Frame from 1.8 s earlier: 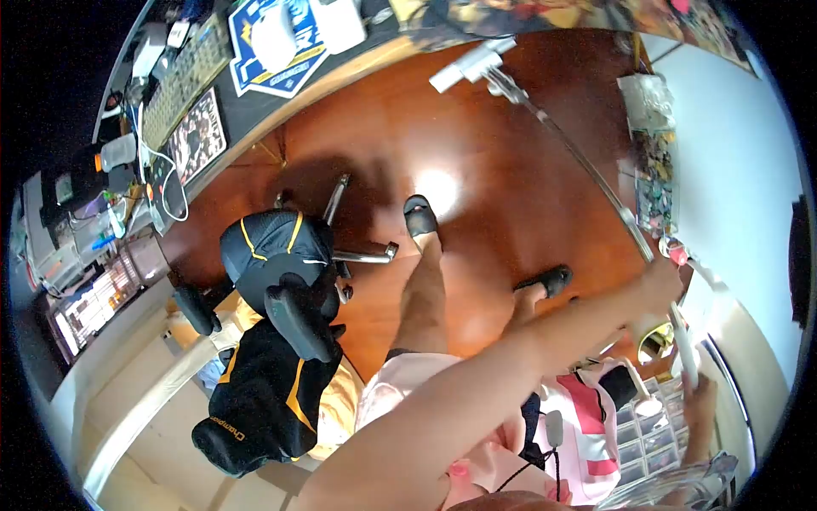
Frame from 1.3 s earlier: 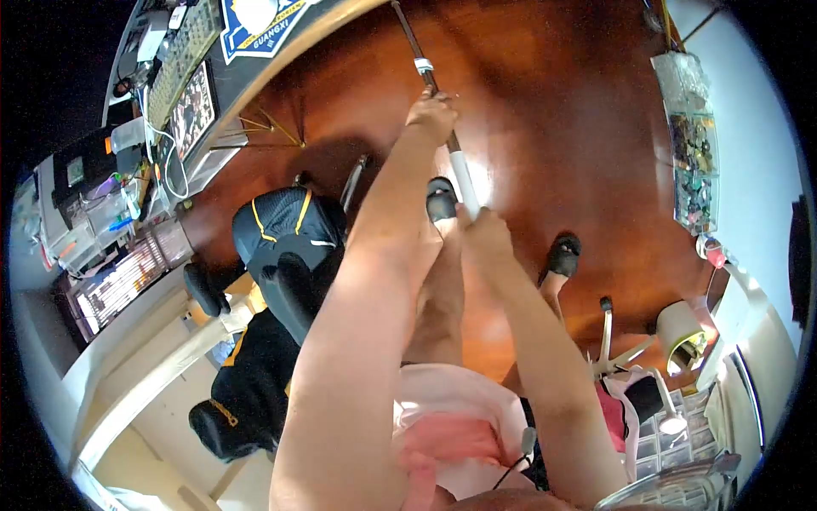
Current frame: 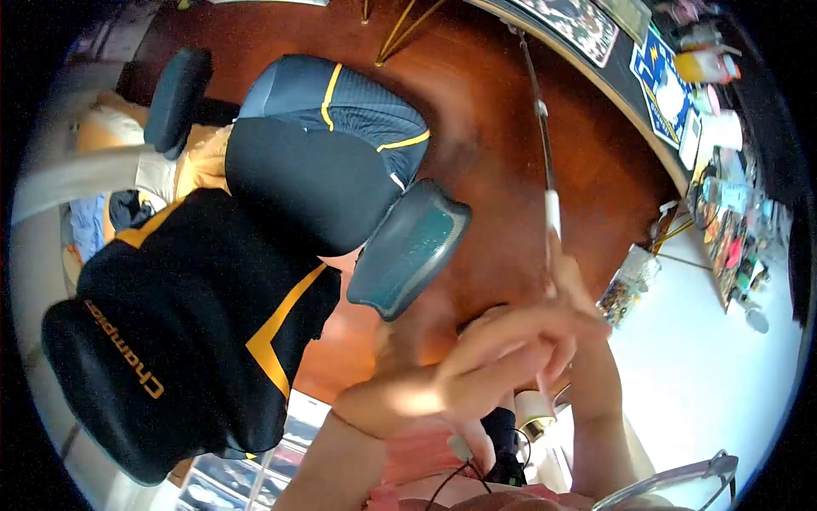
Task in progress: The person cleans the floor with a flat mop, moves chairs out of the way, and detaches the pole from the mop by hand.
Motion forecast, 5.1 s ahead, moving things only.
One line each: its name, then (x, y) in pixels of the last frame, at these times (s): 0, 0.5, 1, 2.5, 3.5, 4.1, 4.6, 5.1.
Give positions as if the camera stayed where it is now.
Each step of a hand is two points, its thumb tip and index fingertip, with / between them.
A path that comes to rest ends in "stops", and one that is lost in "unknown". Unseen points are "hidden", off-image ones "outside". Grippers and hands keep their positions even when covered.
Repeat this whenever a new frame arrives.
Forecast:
flat mop with metal pole: (541, 110) (532, 155) (543, 241) (545, 334) (577, 295) (524, 377) (559, 364) (543, 351)
left hand: (544, 361)/(585, 343) outside (517, 448)/(551, 435) (560, 430)/(573, 427) (557, 440)/(567, 435) (477, 465)/(477, 461) (506, 412)/(508, 406) (481, 422)/(483, 418)
right hand: (550, 232)/(547, 260) (533, 289)/(540, 308) (578, 424)/(577, 442) (561, 486)/(562, 479) (574, 418)/(575, 417) outside (502, 460)/(506, 455) (483, 484)/(478, 483)

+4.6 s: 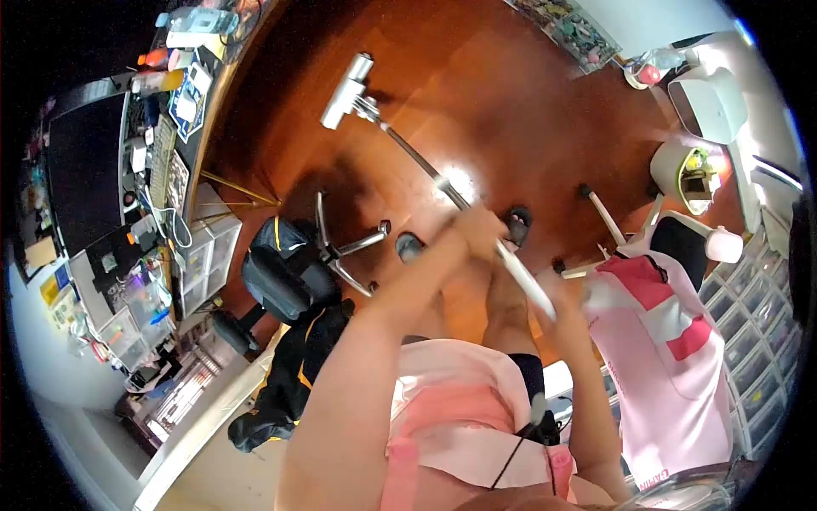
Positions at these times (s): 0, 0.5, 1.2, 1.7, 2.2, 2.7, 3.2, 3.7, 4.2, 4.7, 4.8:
flat mop with metal pole: (428, 169) (423, 179) (478, 210) (441, 88) (507, 155) (570, 285) (579, 184) (577, 238) (592, 242) (564, 120) (549, 102)
left hand: (497, 250)/(493, 243) (493, 286)/(492, 279) (525, 351)/(522, 345) (493, 177)/(492, 170) (530, 252)/(531, 250) (555, 401)/(554, 397) (571, 285)/(569, 281) (545, 338)/(545, 335) (590, 349)/(590, 345) (577, 212)/(583, 208) (558, 177)/(563, 173)
right hand: (541, 306)/(549, 293) (517, 362)/(529, 363) (548, 432)/(558, 418) (539, 240)/(550, 227) (570, 341)/(581, 327) (542, 481)/(541, 484) (570, 377)/(573, 375) (554, 424)/(561, 421) (596, 437)/(600, 436) (614, 314)/(617, 309) (600, 280)/(602, 272)

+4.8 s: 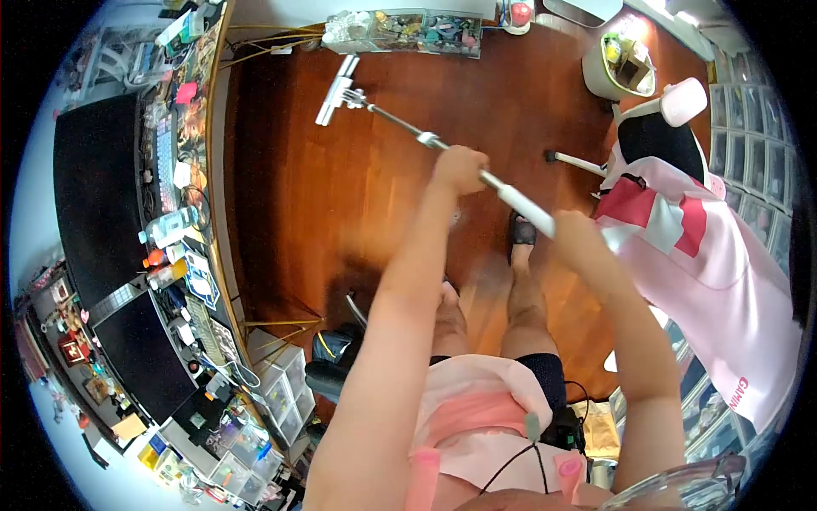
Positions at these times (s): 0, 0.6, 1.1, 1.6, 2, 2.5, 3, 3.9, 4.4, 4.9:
flat mop with metal pole: (419, 133) (534, 245) (572, 246) (582, 202) (597, 329) (507, 505) (418, 493) (452, 403) (385, 481) outside
black and yellow gaming chair: (332, 368) (332, 368) (332, 368) (332, 368) (332, 368) (332, 368) (366, 440) (356, 394) (335, 348) (309, 307)
left hand: (480, 179)/(481, 173) (569, 346)/(570, 343) (573, 356)/(573, 349) (574, 285)/(574, 281) (601, 374)/(605, 366) (452, 470)/(451, 454) outside (322, 501)/(325, 499) (281, 477)/(287, 474) (258, 465)/(252, 456)
right hand: (559, 240)/(559, 231) (598, 424)/(604, 419) (567, 439)/(571, 447) (572, 388)/(572, 396) (612, 493)/(617, 490) outside/(600, 508) outside/(417, 509) (436, 424)/(467, 428) (333, 486)/(358, 494) outside

